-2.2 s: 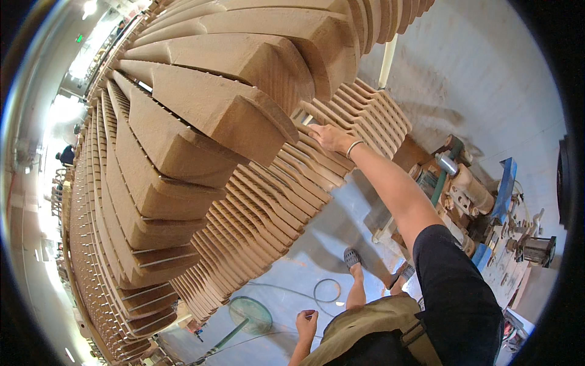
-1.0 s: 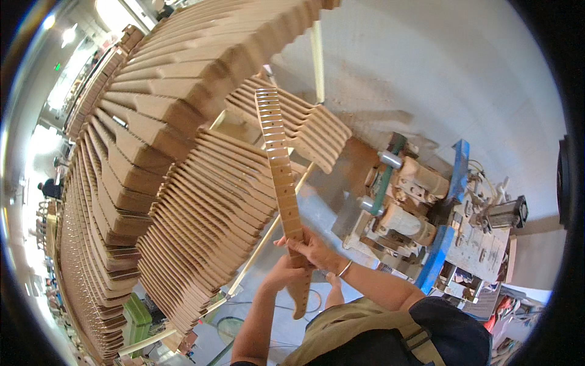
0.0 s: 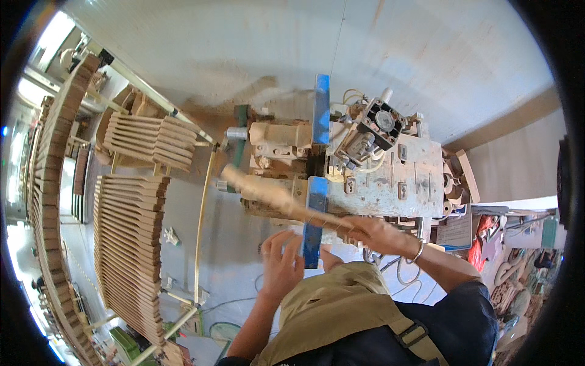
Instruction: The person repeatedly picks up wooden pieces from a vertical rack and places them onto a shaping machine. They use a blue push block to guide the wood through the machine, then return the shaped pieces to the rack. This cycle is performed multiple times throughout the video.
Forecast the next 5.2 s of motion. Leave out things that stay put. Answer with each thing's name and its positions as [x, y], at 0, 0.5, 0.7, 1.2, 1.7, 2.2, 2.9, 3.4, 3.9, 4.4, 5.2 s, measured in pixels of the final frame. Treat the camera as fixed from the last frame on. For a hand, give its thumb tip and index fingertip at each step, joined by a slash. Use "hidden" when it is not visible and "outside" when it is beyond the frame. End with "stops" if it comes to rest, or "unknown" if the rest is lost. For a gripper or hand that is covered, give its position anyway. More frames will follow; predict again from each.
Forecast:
wooden guitar neck: [320, 218] [352, 169] [353, 166] [349, 161] [351, 163] [355, 164] [359, 169] [361, 205] [354, 191] [352, 139] [357, 126]
sliding machine carriage with blue handles: [361, 183] [362, 188] [359, 188] [354, 189] [357, 190] [361, 192] [359, 194] [352, 230] [354, 215] [356, 157] [358, 149]
left hand: [296, 253]/[299, 236] [323, 236]/[316, 217] [323, 237]/[317, 217] [326, 237]/[320, 216] [325, 240]/[320, 215] [321, 234]/[318, 216] [317, 241]/[300, 230] [317, 274]/[299, 262] [322, 261]/[301, 247] [326, 203]/[307, 190] [323, 191]/[305, 178]
right hand: [350, 236]/[343, 222] [372, 179]/[369, 171] [370, 174]/[369, 167] [370, 169]/[361, 156] [370, 170]/[359, 158] [369, 172]/[360, 157] [361, 181]/[369, 162] [359, 216]/[369, 196] [362, 205]/[363, 191] [364, 148]/[366, 131] [362, 134]/[374, 121]

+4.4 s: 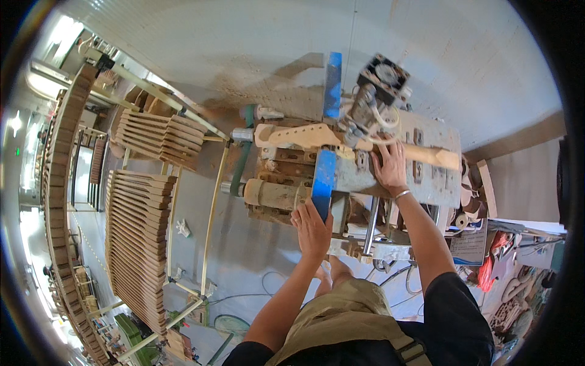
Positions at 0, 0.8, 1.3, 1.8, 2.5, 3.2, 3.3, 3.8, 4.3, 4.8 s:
wooden guitar neck: [362, 145] [369, 131] [370, 172] [338, 170] [186, 211] hidden hidden hidden hidden hidden
sliding machine carriage with blue handles: [364, 167] [367, 159] [365, 197] [360, 195] [363, 192] stops
left hand: [329, 213]/[309, 199] [327, 200]/[308, 186] [320, 242]/[301, 228] [324, 247]/[305, 231] [182, 205]/[193, 206] [241, 312]/[242, 314] [245, 316]/[246, 319] [248, 307]/[250, 308] [246, 308]/[248, 309] [195, 259]/[202, 255]
right hand: [376, 155]/[379, 137] [373, 140]/[387, 126] [374, 178]/[387, 162] [377, 187]/[382, 175] [241, 272]/[239, 244] [150, 165]/[150, 158] [149, 165]/[149, 158] [155, 163]/[158, 161] [168, 149]/[169, 146] [178, 219]/[185, 216]

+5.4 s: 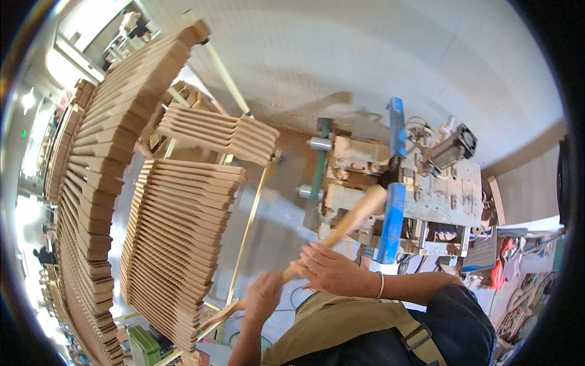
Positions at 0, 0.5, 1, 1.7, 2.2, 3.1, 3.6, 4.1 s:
wooden guitar neck: [297, 269] [401, 219] [412, 184] [410, 174] [413, 176] [417, 176] [420, 180] [415, 210]
sliding machine carriage with blue handles: [426, 196] [426, 196] [423, 197] [422, 198] [423, 197] [421, 198] [417, 201] [413, 230]
left hand: [279, 282]/[280, 276] [408, 249]/[409, 235] [392, 237]/[390, 220] [394, 233]/[394, 218] [392, 234]/[393, 217] [386, 233]/[376, 221] [384, 239]/[374, 228] [377, 270]/[364, 260]
right hand: [305, 281]/[293, 265] [431, 235]/[419, 228] [433, 194]/[427, 186] [431, 185]/[427, 172] [429, 183]/[423, 172] [425, 185]/[424, 171] [422, 190]/[429, 175] [419, 220]/[426, 204]

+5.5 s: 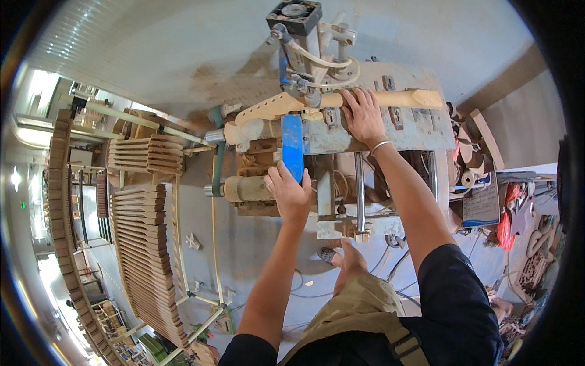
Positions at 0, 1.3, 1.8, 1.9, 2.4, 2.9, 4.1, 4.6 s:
wooden guitar neck: [335, 100] [338, 148] [297, 191] [261, 215] [140, 198] [147, 183] hidden hidden
wooden guitar neck: hidden hidden hidden hidden hidden hidden [150, 210] [188, 237]
sliding machine carriage with blue handles: [336, 126] [349, 167] stops
left hand: [306, 172]/[280, 160] [316, 226]/[293, 212] [301, 220]/[290, 202] [262, 218]/[276, 201] [145, 219]/[145, 217] [219, 288]/[219, 289] [187, 263]/[191, 258] [212, 300]/[211, 291]
right hand: [347, 107]/[346, 90] [372, 153]/[367, 135] [331, 213]/[331, 191] [300, 242]/[304, 231] [172, 205]/[157, 188] [146, 178]/[144, 171] [151, 217]/[157, 218] [186, 282]/[173, 270]

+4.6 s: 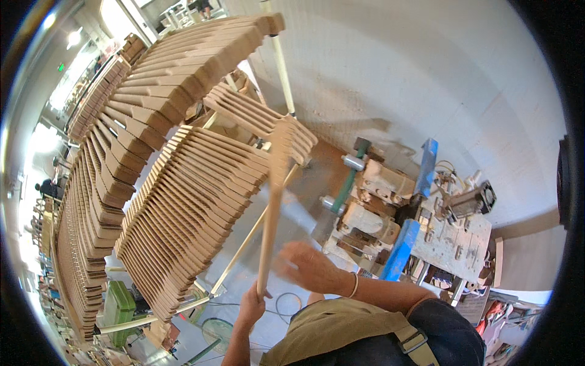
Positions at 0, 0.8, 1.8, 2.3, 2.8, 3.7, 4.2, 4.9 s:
wooden guitar neck: [271, 229] [428, 244] [427, 217] [427, 218] [431, 219] [435, 220] [432, 226] [410, 253]
sliding machine carriage with blue handles: [434, 240] [445, 236] [432, 239] [432, 240] [432, 240] [430, 239] [427, 246] [413, 272]
left hand: [260, 299]/[266, 290] [399, 270]/[400, 256] [398, 264]/[401, 251] [397, 266]/[400, 252] [391, 264]/[387, 249] [392, 264]/[387, 252] [386, 272]/[380, 261] [374, 303]/[364, 286]
right hand: [285, 276]/[279, 259] [441, 250]/[433, 248] [437, 227]/[437, 214] [438, 227]/[433, 216] [436, 226]/[432, 214] [438, 227]/[446, 214] [433, 232]/[439, 222] [415, 269]/[419, 258]

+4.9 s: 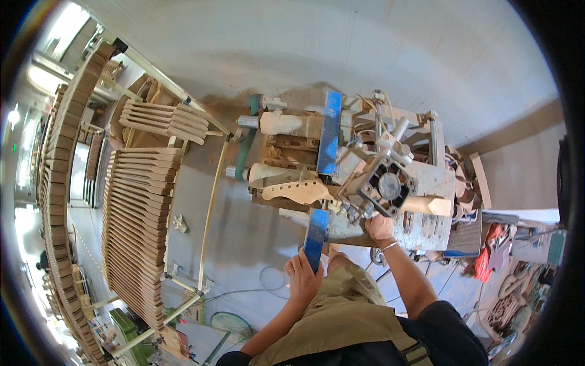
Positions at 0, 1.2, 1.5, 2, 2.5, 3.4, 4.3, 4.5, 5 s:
wooden guitar neck: [355, 198] [367, 122] [364, 118] [364, 156] [366, 165] [254, 191] [148, 149] [157, 148] hidden
sliding machine carriage with blue handles: [356, 221] [364, 142] [362, 139] [360, 179] [367, 184] [365, 168] stops
left hand: [320, 265]/[301, 249] [328, 182]/[309, 163] [328, 180]/[311, 161] [321, 223]/[303, 206] [323, 231]/[305, 212] [257, 199]/[262, 191] [168, 235]/[149, 234] stops
right hand: [366, 215]/[368, 202] [373, 125]/[381, 110] [371, 122]/[381, 114] [368, 161]/[381, 148] [372, 176]/[378, 164] [285, 215]/[273, 239] [153, 146]/[156, 140] [154, 144]/[158, 139] [151, 132]/[154, 129]

